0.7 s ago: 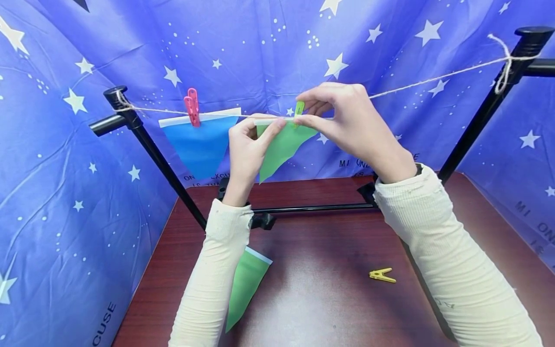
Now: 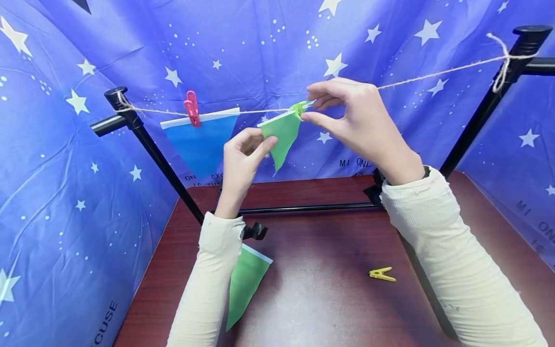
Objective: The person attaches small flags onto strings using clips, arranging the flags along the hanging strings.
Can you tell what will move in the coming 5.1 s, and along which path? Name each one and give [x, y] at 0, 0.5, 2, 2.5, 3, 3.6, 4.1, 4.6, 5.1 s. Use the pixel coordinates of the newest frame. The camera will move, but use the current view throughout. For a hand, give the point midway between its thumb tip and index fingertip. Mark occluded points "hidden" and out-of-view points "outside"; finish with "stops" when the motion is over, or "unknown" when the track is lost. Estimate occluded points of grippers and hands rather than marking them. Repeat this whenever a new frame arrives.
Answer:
left hand: [278, 137] [265, 150] [251, 198] [250, 216] [251, 230] [251, 241] [252, 249] stops
right hand: [309, 104] [325, 116] [367, 182] [378, 205] [383, 221] [381, 239] [377, 260] [375, 271] [379, 277]

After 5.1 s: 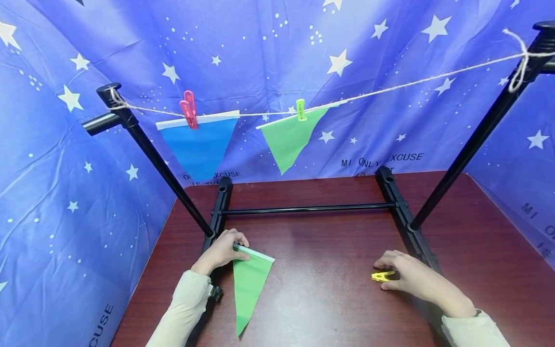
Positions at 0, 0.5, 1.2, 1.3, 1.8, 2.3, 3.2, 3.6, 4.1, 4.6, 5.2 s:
green triangular flag: [250, 280] [249, 280] [261, 272] [262, 271] [260, 270] [263, 271] [267, 265] [273, 262] [282, 259] [300, 258] [316, 247]
yellow clothespin: [382, 277] [383, 274] [381, 273] [381, 272] [378, 266] [381, 260] [384, 257] [388, 259] [397, 249] [402, 242] [415, 223]
left hand: [251, 255] [251, 257] [253, 250] [253, 249] [250, 251] [249, 252] [255, 242] [262, 240] [272, 236] [291, 234] [307, 224]
right hand: [382, 282] [388, 281] [386, 280] [386, 279] [380, 270] [385, 263] [388, 260] [391, 253] [399, 251] [406, 241] [421, 223]

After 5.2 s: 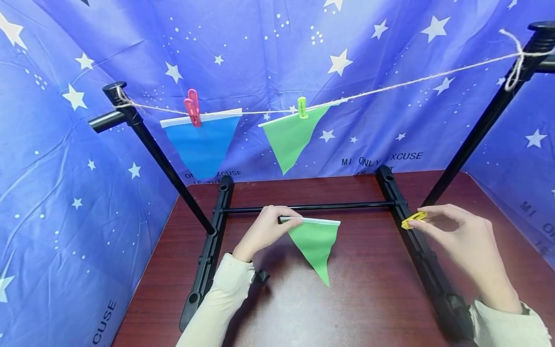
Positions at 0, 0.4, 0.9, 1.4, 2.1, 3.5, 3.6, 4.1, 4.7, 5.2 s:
green triangular flag: [317, 243] [325, 236] [336, 229] [349, 217] [362, 201] [374, 179] [374, 178] [375, 176] [379, 167] [385, 158]
yellow clothespin: [414, 220] [414, 211] [415, 191] [418, 170] [415, 140] [420, 89] [419, 88] [411, 88] [415, 82] [407, 84]
left hand: [308, 222] [317, 217] [326, 211] [336, 199] [347, 183] [361, 156] [361, 155] [362, 152] [366, 141] [372, 132]
right hand: [419, 220] [424, 206] [429, 187] [431, 165] [430, 133] [443, 76] [441, 76] [432, 70] [436, 65] [424, 63]

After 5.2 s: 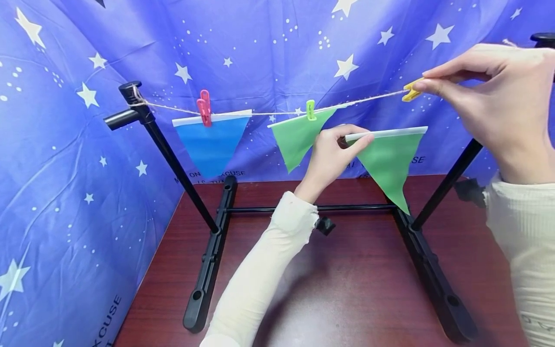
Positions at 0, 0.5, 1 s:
green triangular flag: [390, 161] [400, 151] hidden
yellow clothespin: [414, 90] [412, 102] hidden
right hand: [431, 70] [429, 83] unknown

